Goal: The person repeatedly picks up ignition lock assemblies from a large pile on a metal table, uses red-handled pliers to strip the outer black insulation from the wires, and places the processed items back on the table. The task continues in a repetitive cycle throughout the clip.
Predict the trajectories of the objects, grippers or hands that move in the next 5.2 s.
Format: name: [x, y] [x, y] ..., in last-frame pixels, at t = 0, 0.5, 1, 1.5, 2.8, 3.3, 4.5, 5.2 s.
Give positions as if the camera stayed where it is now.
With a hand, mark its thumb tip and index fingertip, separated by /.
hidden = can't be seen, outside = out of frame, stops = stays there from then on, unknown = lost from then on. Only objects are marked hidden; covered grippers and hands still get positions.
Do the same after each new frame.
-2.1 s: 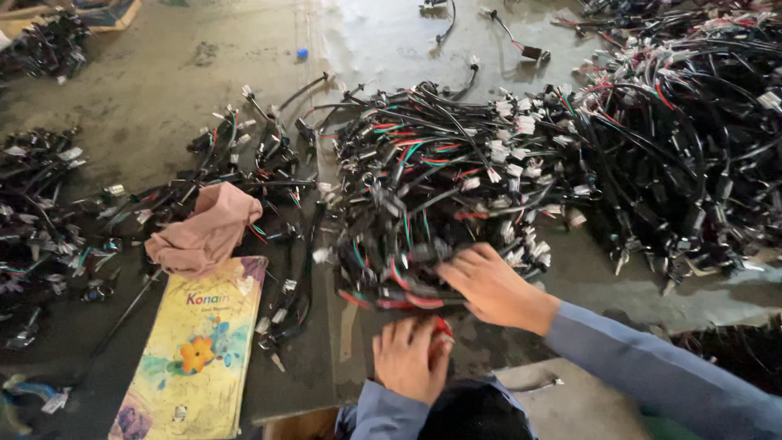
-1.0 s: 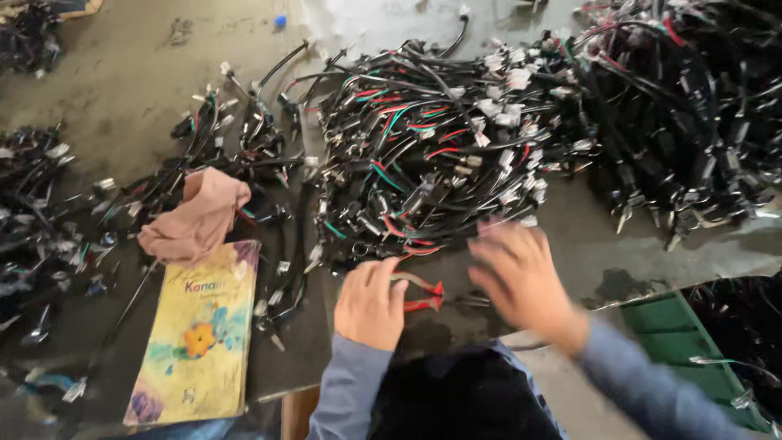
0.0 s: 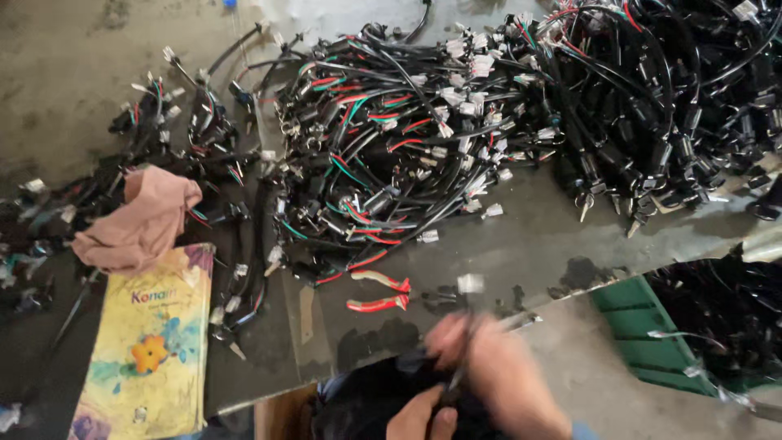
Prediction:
red-handled needle-nose pliers: [398, 293] [398, 293] [398, 293] [398, 293] [398, 293] [394, 339] [434, 406] [427, 404]
ignition lock with black cable: [459, 367] [351, 377] [363, 350] [386, 351] [383, 389] [460, 291] [425, 335] [433, 315]
left hand: [447, 412]/[441, 390] [362, 425]/[384, 415] [403, 386]/[396, 362] [418, 405]/[398, 364] [451, 435]/[451, 421] [396, 357]/[385, 340] [443, 415]/[430, 401] [437, 421]/[425, 399]
right hand: [474, 334]/[451, 338] [423, 432]/[421, 428] [429, 413]/[422, 388] [433, 418]/[425, 389] [463, 435]/[461, 428] [470, 374]/[467, 353] [459, 394]/[450, 371] [468, 375]/[466, 345]

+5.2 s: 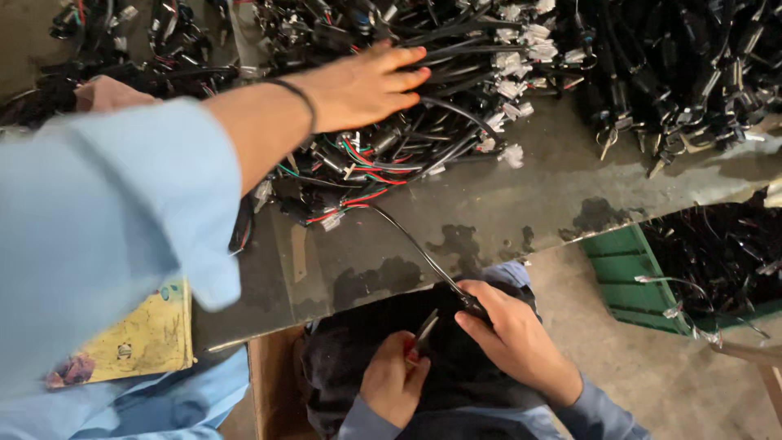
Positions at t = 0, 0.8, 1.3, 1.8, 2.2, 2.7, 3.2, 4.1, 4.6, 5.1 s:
red-handled needle-nose pliers: [415, 346] [438, 337] [438, 339] [392, 311] [352, 235] [344, 231] [339, 232] [341, 236] [366, 257] [395, 278]
ignition lock with black cable: [425, 257] [429, 289] [399, 319] [613, 74] hidden hidden hidden hidden hidden hidden
bundle of wired ignition locks: hidden [404, 68] [404, 68] [404, 68] [404, 68] [388, 35] [386, 1] outside [408, 163] [430, 147]
left hand: [424, 360]/[412, 338] [455, 336]/[440, 318] [448, 336]/[437, 318] [406, 321]/[386, 307] [362, 255]/[342, 222] [354, 254]/[332, 223] [351, 250]/[327, 222] [353, 249]/[331, 224] [373, 269]/[360, 251] [399, 277]/[386, 253]
right hand: [461, 319]/[460, 288] [456, 338]/[464, 314] [471, 367]/[471, 338] [629, 201]/[669, 182] [426, 197]/[418, 96] [393, 117]/outside [415, 44]/outside outside [450, 207]/[442, 147] [463, 282]/[473, 244]

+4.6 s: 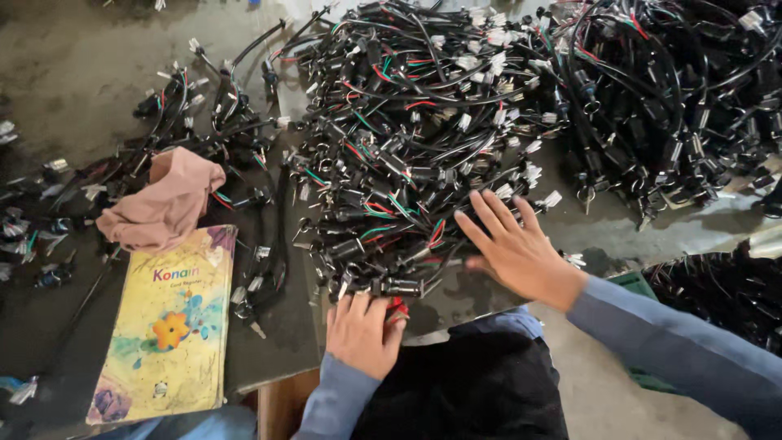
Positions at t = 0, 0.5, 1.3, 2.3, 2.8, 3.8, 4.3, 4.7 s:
red-handled needle-nose pliers: [397, 308] [422, 326] [427, 293] stops
ignition lock with black cable: hidden hidden hidden hidden [443, 203] [485, 366] [414, 353] [390, 392]
left hand: [402, 320]/[389, 303] [426, 327]/[414, 305] [298, 147]/[279, 132] [246, 145]/[234, 151] [450, 223]/[441, 197] [463, 405]/[467, 395] [416, 380]/[439, 390] [407, 391]/[430, 391]
right hand: [470, 265]/[461, 213] [485, 332]/[493, 295] outside [422, 427]/[421, 418] outside/[425, 434] [489, 387]/[472, 394] outside/[444, 417] [442, 408]/[446, 379]

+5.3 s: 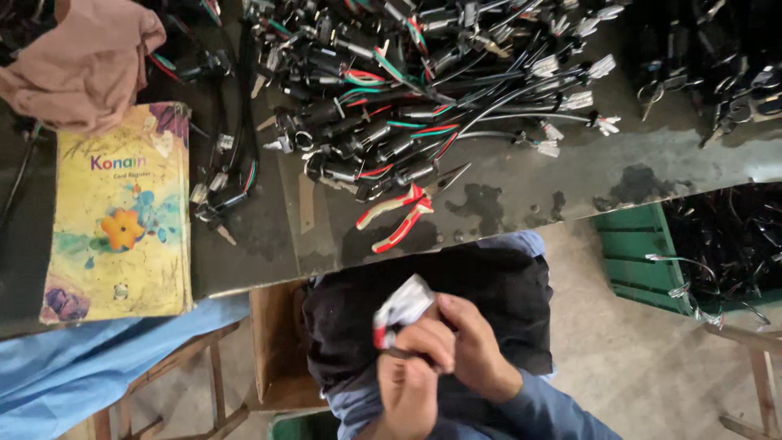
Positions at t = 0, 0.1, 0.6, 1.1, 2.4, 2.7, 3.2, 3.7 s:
red-handled needle-nose pliers: [414, 203] [414, 203] [414, 203] [414, 203] [414, 203] [414, 251] [442, 322] [423, 317]
ignition lock with black cable: [401, 352] [354, 344] [369, 276] [376, 284] [430, 273] [455, 220] [402, 257] [398, 244]
left hand: [409, 368]/[437, 361] [370, 362]/[404, 354] [395, 289]/[386, 268] [420, 313]/[409, 281] [447, 326]/[413, 258] [422, 255]/[406, 244] [463, 332]/[452, 312] [422, 329]/[414, 315]
right hand: [447, 293]/[436, 323] [432, 343]/[412, 325] [432, 328]/[432, 300] [437, 327]/[428, 309] [488, 329]/[469, 327] [468, 294]/[468, 272] [463, 336]/[447, 306] [451, 304]/[449, 277]

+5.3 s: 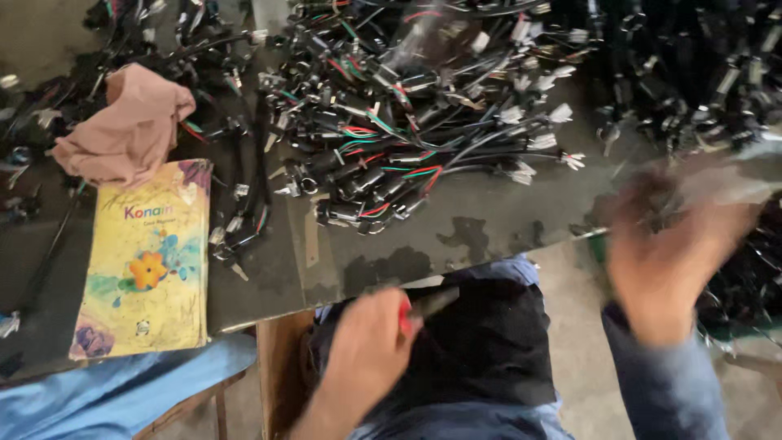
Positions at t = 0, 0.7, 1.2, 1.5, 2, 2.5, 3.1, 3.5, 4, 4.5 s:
red-handled needle-nose pliers: [407, 315] [423, 234] stops
ignition lock with black cable: hidden [443, 174] [499, 263] [455, 307] [462, 312] [441, 301] [353, 329] [371, 298] [387, 297] [362, 294]
left hand: [417, 323]/[403, 310] [423, 213]/[422, 179] [445, 311]/[431, 271] [440, 329]/[453, 327] [439, 339]/[440, 335] [424, 332]/[434, 322] [341, 346]/[371, 326] [366, 321]/[377, 300] [416, 330]/[402, 307] [405, 333]/[375, 290]
right hand: [595, 240]/[617, 216] [433, 325]/[437, 302] [450, 333]/[433, 315] [448, 344]/[439, 318] [468, 304]/[449, 310] [462, 323]/[448, 289] [423, 337]/[427, 313] [429, 336]/[418, 310] [427, 343]/[423, 312] [424, 346]/[417, 318]

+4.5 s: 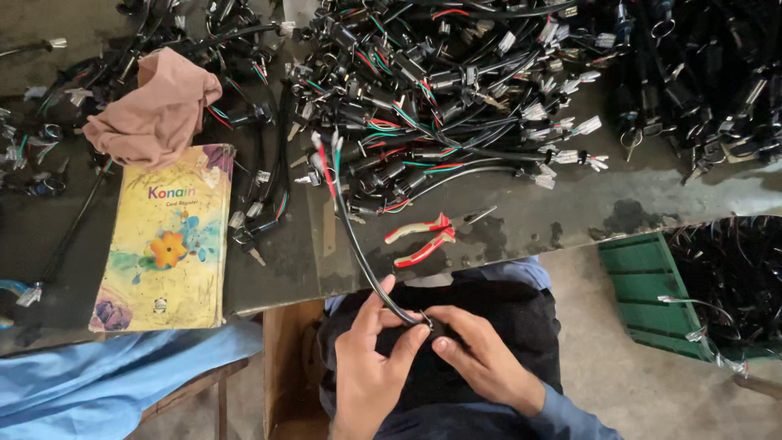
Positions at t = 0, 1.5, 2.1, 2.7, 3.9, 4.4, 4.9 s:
red-handled needle-nose pliers: [441, 230] [441, 230] [441, 230] [440, 345] [436, 334] [443, 335] [442, 325]
ignition lock with black cable: [376, 286] [379, 282] [390, 274] [456, 243] [408, 263] [402, 306] [412, 280]
left hand: [419, 328]/[390, 283] [360, 269]/[388, 263] [407, 277]/[425, 283] [456, 351]/[444, 333] [444, 339]/[432, 328] [456, 332]/[447, 311] [451, 337]/[438, 327]
right hand: [436, 342]/[430, 313] [438, 340]/[426, 317] [450, 335]/[451, 303] [494, 323]/[487, 294] [465, 312]/[465, 283] [472, 359]/[472, 331] [453, 327]/[460, 307]

